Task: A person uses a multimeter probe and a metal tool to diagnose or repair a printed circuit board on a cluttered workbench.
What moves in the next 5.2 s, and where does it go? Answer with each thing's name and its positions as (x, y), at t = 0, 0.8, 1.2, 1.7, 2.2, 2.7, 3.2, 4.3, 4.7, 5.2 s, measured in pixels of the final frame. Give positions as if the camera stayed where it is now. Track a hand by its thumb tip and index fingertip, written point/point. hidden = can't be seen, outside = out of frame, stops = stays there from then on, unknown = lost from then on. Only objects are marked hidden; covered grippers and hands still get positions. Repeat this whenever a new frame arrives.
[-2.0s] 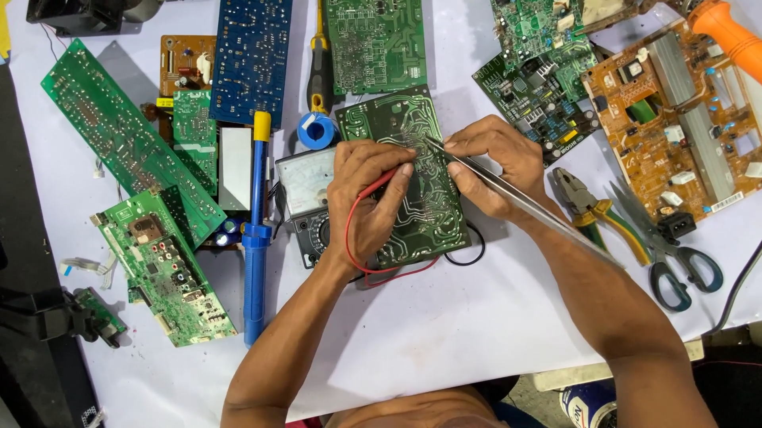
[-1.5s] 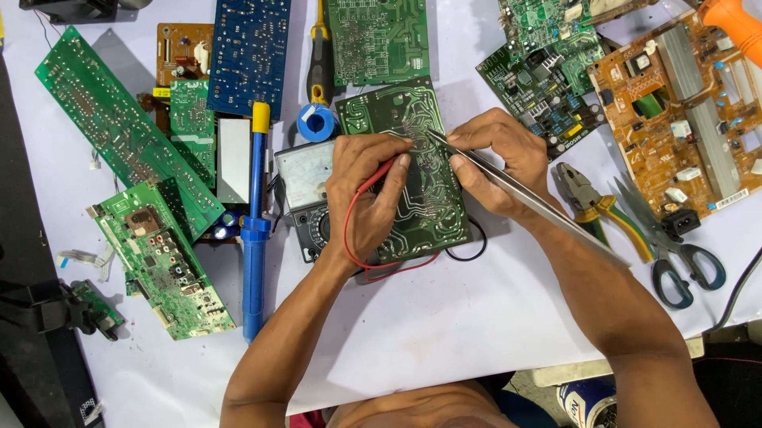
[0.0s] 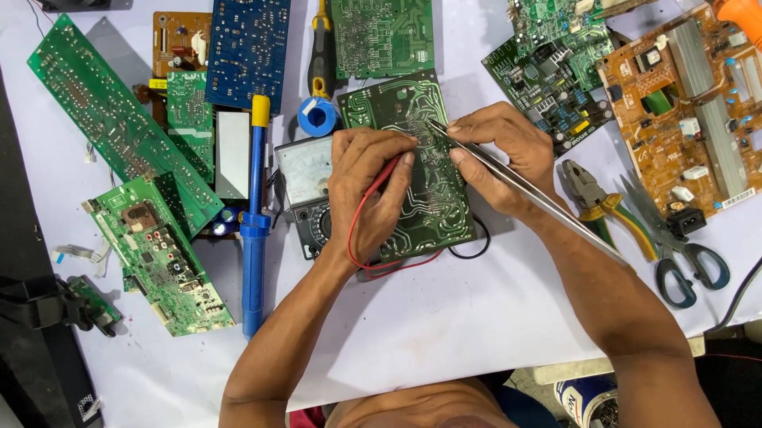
long metal tweezers: (524, 190) (522, 190) (521, 190) (532, 188) (526, 195) (524, 197) (527, 196) (514, 191) (506, 198) (517, 197)
left hand: (409, 152)/(418, 141) (408, 151)/(415, 140) (408, 152)/(416, 141) (412, 155)/(419, 149) (419, 158)/(423, 148) (420, 162)/(425, 155) (417, 158)/(421, 151) (422, 152)/(427, 144) (418, 140)/(422, 132) (417, 144)/(420, 132)

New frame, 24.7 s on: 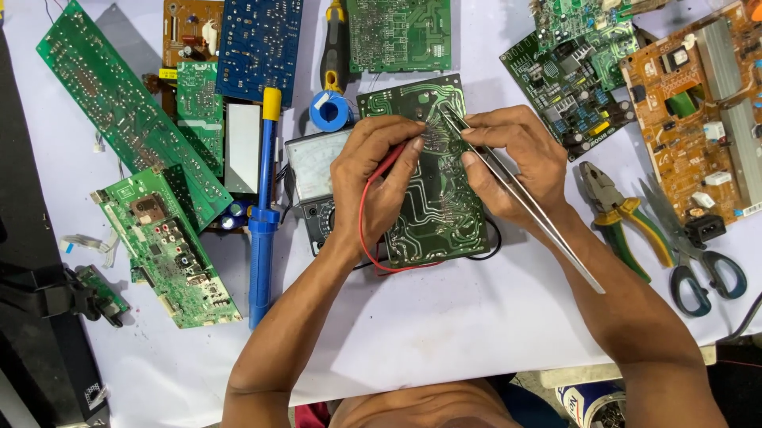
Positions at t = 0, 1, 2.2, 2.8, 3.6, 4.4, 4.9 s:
long metal tweezers: (522, 199) (521, 196) (532, 211) (511, 200) stops

